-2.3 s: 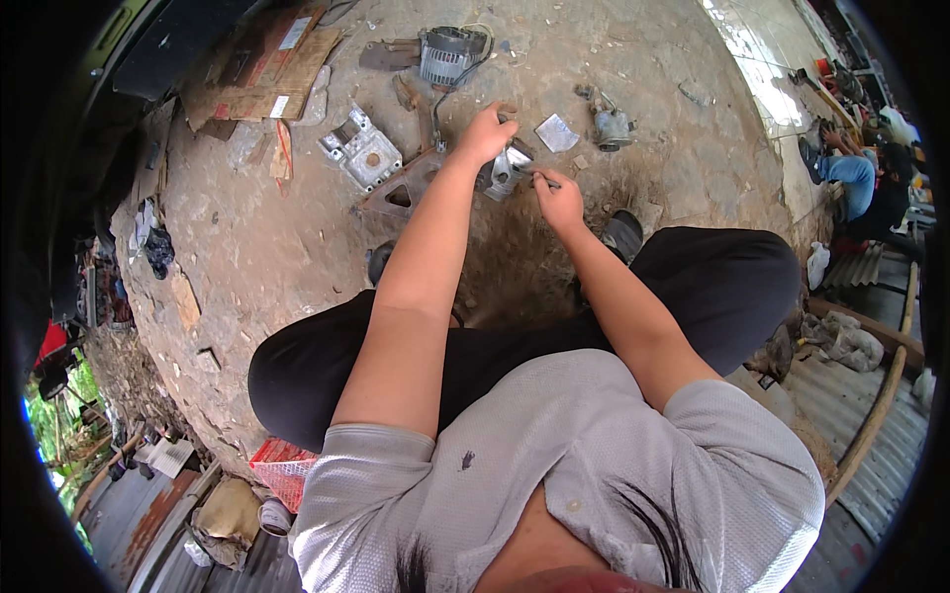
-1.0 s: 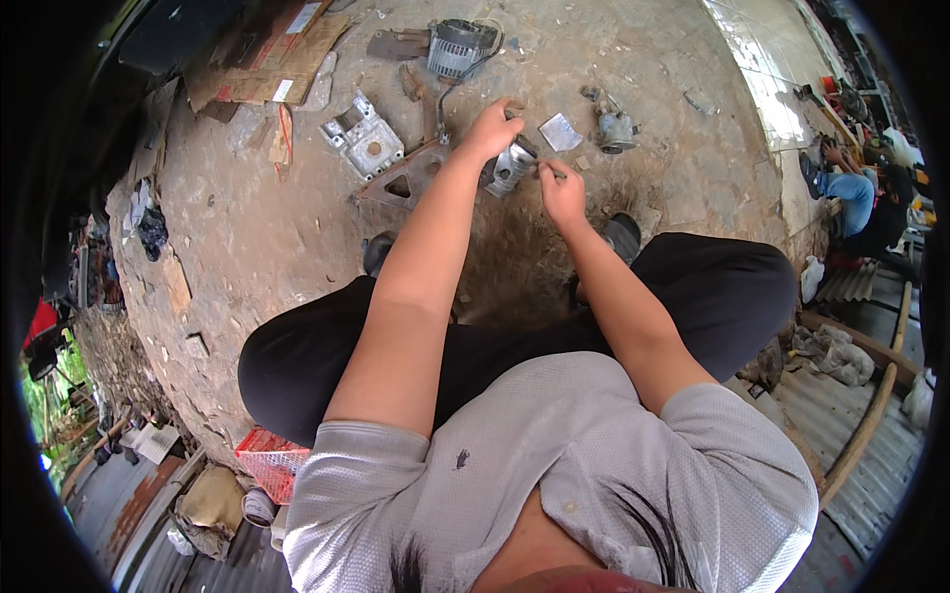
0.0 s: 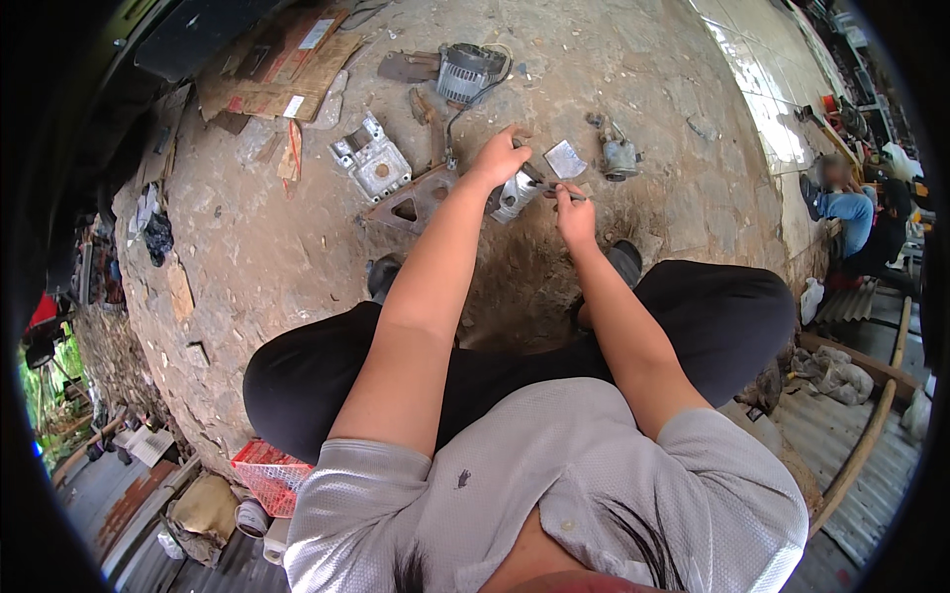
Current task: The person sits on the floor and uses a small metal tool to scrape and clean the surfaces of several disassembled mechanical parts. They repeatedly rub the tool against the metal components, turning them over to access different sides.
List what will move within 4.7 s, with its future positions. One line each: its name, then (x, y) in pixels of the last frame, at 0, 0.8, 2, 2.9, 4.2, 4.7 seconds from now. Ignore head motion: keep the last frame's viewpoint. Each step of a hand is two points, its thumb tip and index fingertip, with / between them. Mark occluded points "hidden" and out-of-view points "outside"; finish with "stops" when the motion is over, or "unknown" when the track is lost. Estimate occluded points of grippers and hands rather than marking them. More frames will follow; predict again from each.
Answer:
small metal scraping tool: (564, 191) (551, 186) (545, 193) (540, 217) (549, 184) (541, 207)
right hand: (555, 182)/(551, 182) (539, 189)/(537, 186) (535, 194)/(537, 189) (539, 209)/(539, 206) (540, 183)/(537, 175) (536, 211)/(535, 206)

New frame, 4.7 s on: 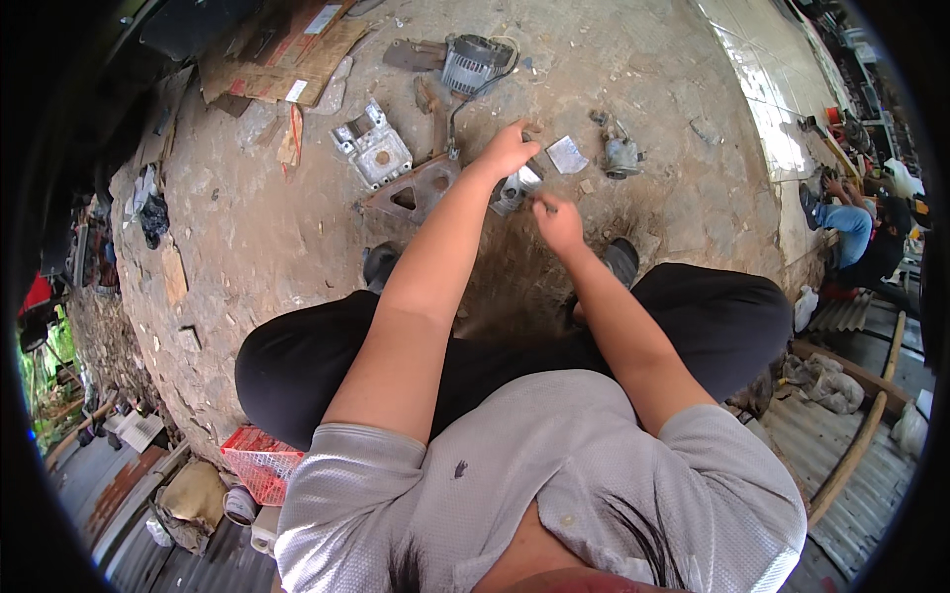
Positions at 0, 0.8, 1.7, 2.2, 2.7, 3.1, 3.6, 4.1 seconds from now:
small metal scraping tool: (540, 200) (547, 197) (551, 214) (548, 190) (542, 191) (544, 194) (532, 194) (514, 185)
silver and dark metal engine part: (517, 185) (518, 187) (518, 187) (512, 186) (513, 189) (514, 188) (514, 183) (488, 180)
left hand: (536, 146)/(538, 130) (538, 146)/(541, 133) (538, 144)/(541, 129) (532, 143)/(535, 127) (535, 146)/(537, 130) (533, 150)/(537, 134) (532, 150)/(538, 133) (478, 141)/(483, 133)
right hand: (535, 204)/(534, 199) (540, 201)/(537, 196) (548, 203)/(546, 202) (540, 192)/(535, 189) (535, 191)/(527, 184) (534, 195)/(533, 185) (525, 195)/(527, 189) (506, 188)/(506, 182)

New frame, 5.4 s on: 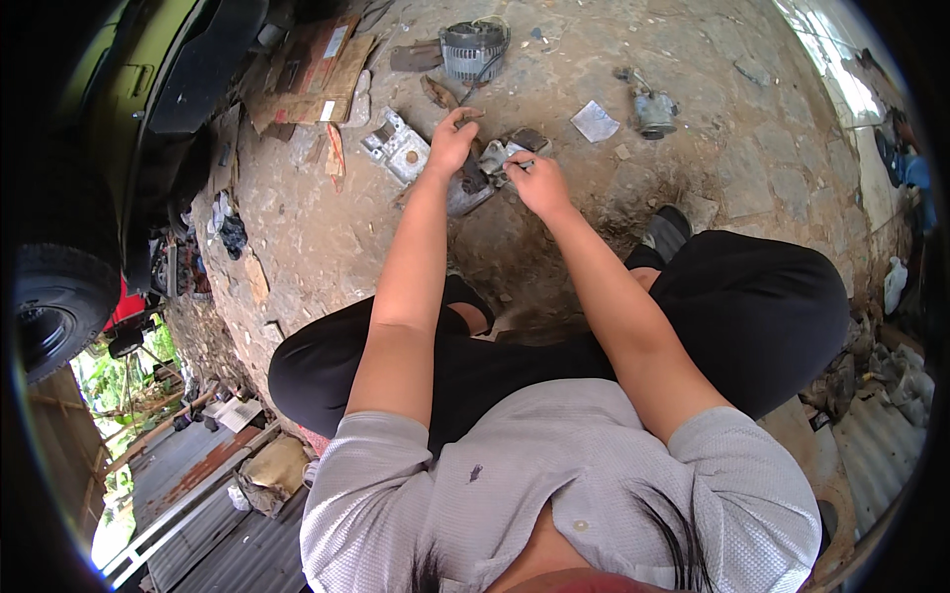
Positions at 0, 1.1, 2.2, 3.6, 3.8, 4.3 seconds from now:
small metal scraping tool: (517, 163) (539, 161) (541, 161) (538, 155) (535, 155) (533, 148)
left hand: (474, 128)/(481, 115) (492, 118)/(497, 108) stops
right hand: (508, 169)/(508, 167) (527, 160)/(527, 156) (529, 165)/(526, 164) (524, 157)/(524, 153) (522, 160)/(521, 153) (517, 150)/(517, 136)

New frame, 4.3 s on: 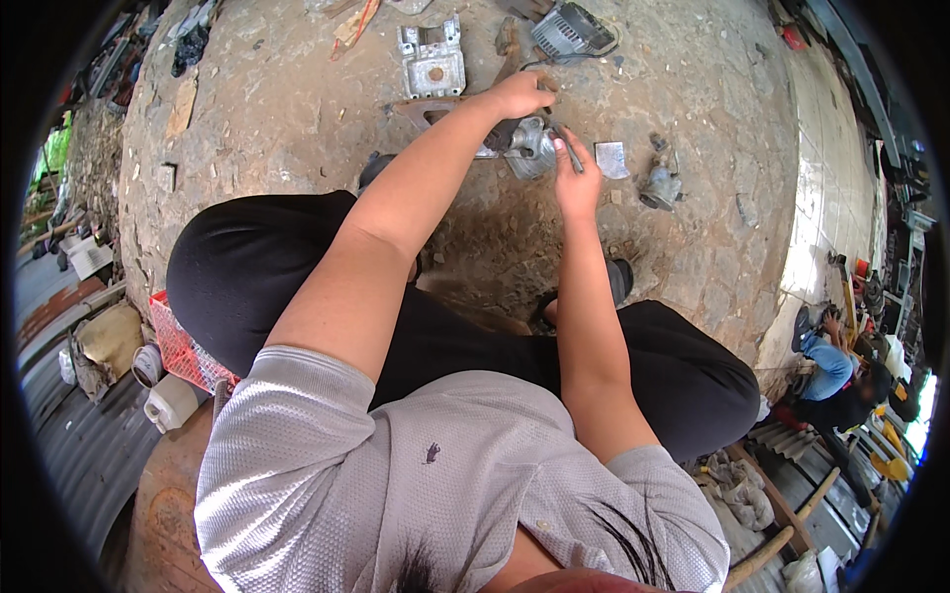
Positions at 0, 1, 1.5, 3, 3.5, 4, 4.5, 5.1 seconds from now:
small metal scraping tool: (570, 150) (624, 147) (644, 147) (554, 219) (586, 202) (571, 211) (567, 216) (571, 223)
silver and dark metal engine part: (528, 142) (542, 162) (549, 161) (521, 186) (524, 184) stops
left hand: (553, 100)/(557, 89) (561, 131)/(562, 128) (577, 201)/(579, 197) (493, 200)/(482, 182) (497, 209)/(489, 187) (503, 205)/(493, 191) (503, 192)/(499, 183) (504, 195)/(497, 187)
right hand: (557, 142)/(563, 130) (621, 138)/(618, 140) (645, 137)/(639, 138) (547, 220)/(549, 212) (578, 199)/(578, 198) (565, 205)/(567, 206) (559, 208)/(563, 206) (562, 216)/(563, 208)

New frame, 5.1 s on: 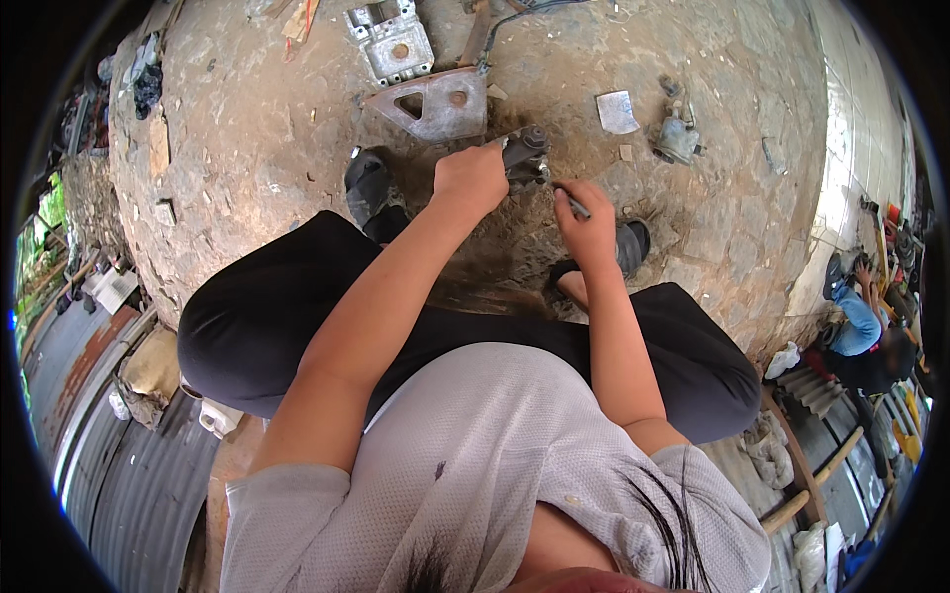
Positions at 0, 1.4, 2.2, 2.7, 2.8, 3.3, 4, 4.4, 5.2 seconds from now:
small metal scraping tool: (570, 200) (553, 210) (556, 213) (559, 218) (560, 210) (565, 210) (578, 204) (579, 195) (586, 201)
right hand: (559, 194)/(560, 184) (540, 208)/(539, 196) (543, 210)/(542, 199) (550, 208)/(550, 202) (550, 208)/(551, 201) (557, 200)/(560, 200) (572, 187)/(577, 191) stops

